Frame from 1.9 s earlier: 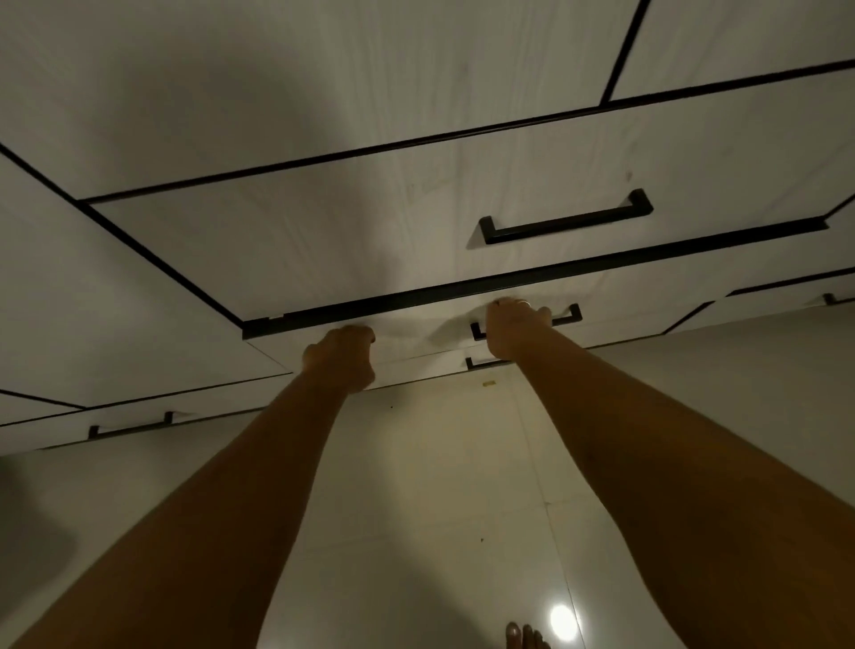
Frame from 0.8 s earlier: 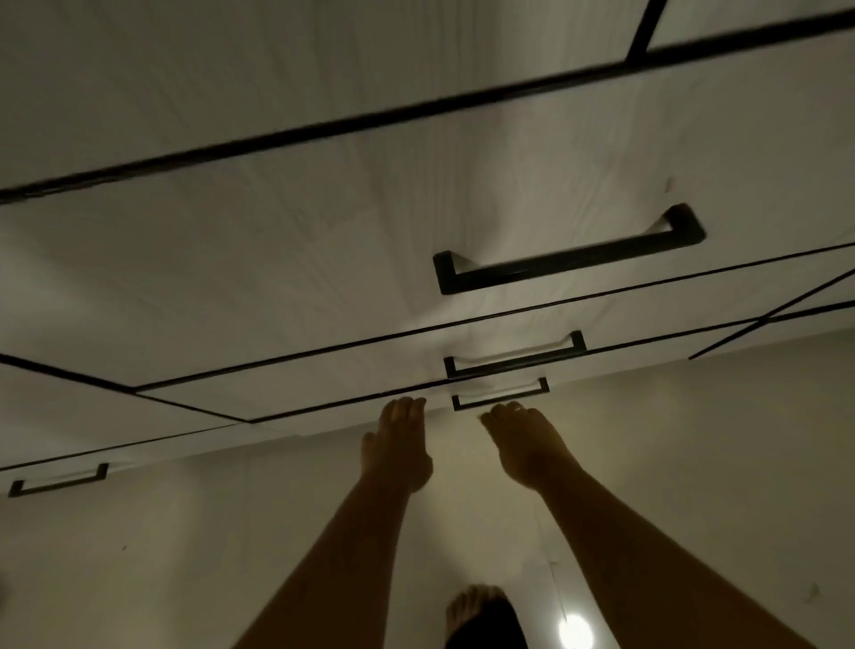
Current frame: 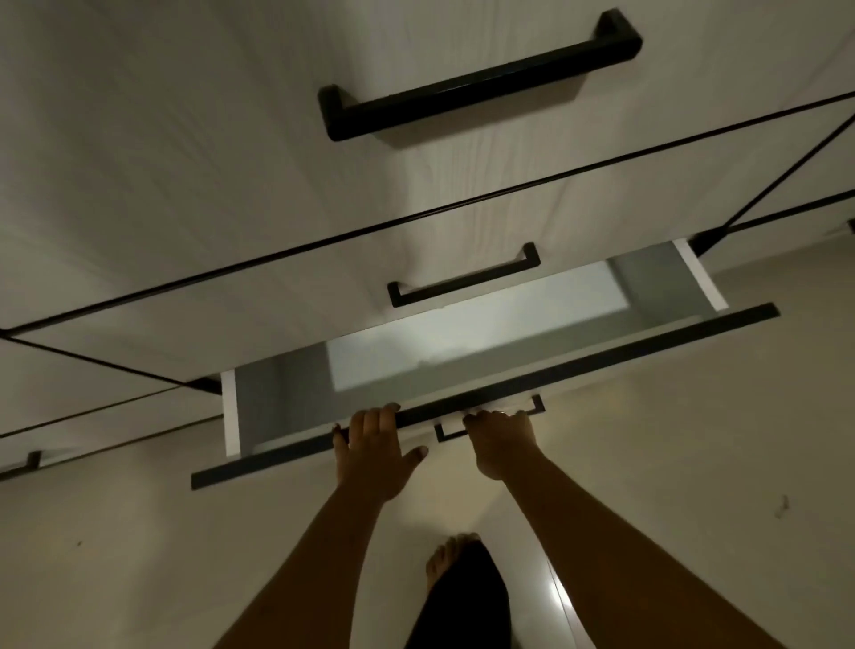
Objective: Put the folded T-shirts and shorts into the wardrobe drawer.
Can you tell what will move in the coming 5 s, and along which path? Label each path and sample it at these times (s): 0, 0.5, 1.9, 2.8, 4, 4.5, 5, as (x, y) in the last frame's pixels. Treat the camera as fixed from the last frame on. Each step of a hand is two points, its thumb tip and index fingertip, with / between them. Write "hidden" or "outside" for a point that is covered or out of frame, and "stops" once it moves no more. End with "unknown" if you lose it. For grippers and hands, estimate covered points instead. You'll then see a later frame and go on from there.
lower pale wood drawer with white interior: (489, 400) (498, 437) (545, 539) stops
folded black trousers: hidden hidden hidden hidden hidden outside (622, 591)
left hand: (425, 444)/(394, 400) (405, 494)/(402, 441) outside unknown
right hand: (482, 441)/(470, 421) (528, 462)/(505, 409) outside unknown

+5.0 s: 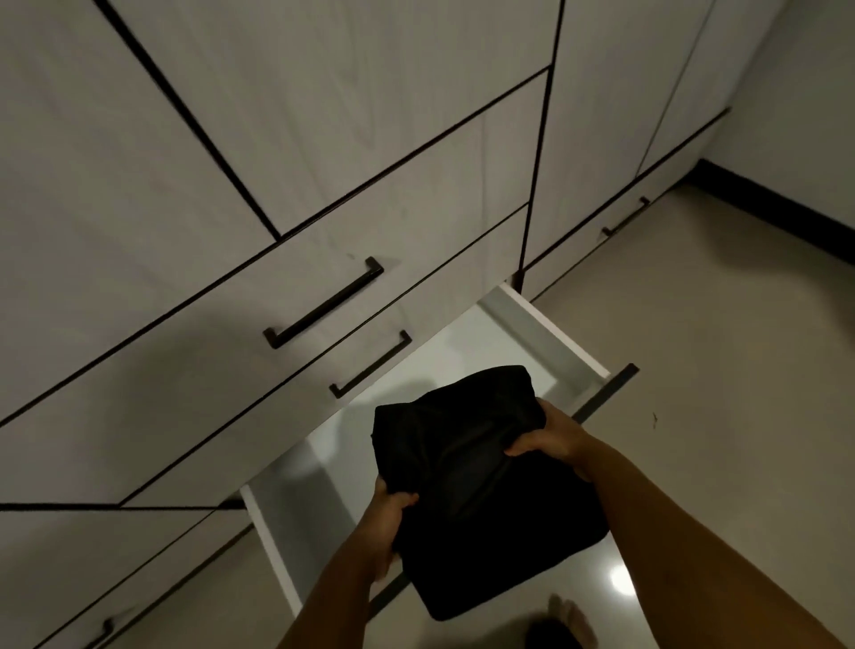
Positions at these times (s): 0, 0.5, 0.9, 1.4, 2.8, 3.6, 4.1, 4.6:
folded black trousers: (481, 484) (487, 390) (478, 390) (480, 384) hidden hidden hidden hidden
left hand: (425, 494)/(411, 463) (452, 392)/(445, 379) (449, 397)/(433, 388) (468, 416)/(453, 382) unknown
right hand: (504, 453)/(508, 405) (500, 360)/(506, 328) (491, 368)/(497, 339) (503, 363)/(509, 337) unknown

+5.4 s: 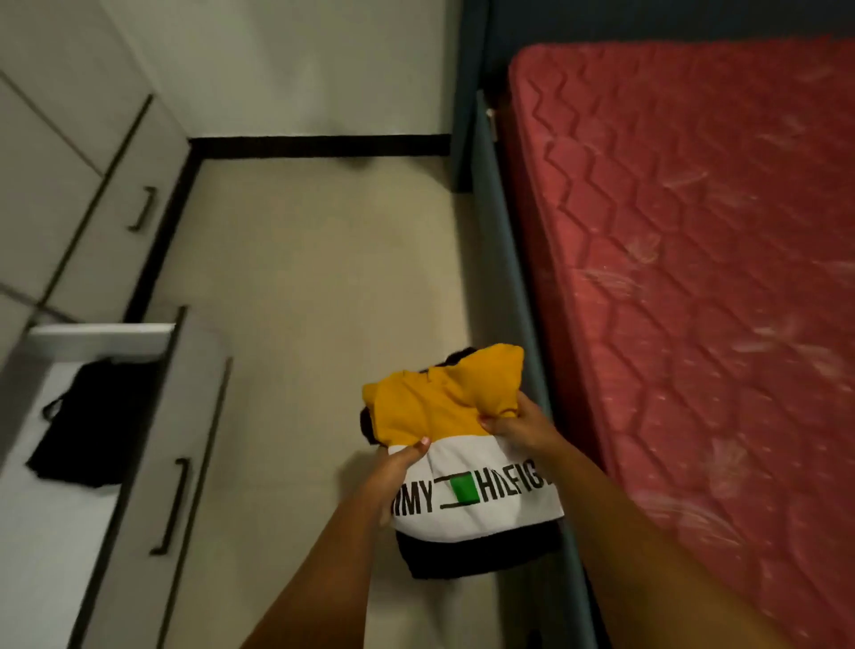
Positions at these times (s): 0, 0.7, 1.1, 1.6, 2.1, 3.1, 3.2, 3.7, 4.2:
lower pale wood drawer with white interior: (155, 506) (155, 506) (155, 506) (155, 506) (155, 506) (65, 519) (62, 521) (59, 521) outside
folded yellow, white and black clothes stack: (461, 455) outside (30, 598) (31, 613) outside outside outside outside hidden
left hand: (420, 433)/(402, 440) outside outside (49, 636)/outside (81, 641)/(36, 626) outside outside outside outside
right hand: (465, 423)/(477, 396) outside outside (58, 614)/(46, 597) (41, 625)/(61, 614) (12, 636)/(37, 614) (1, 641)/(25, 616) (16, 606)/(11, 608) outside

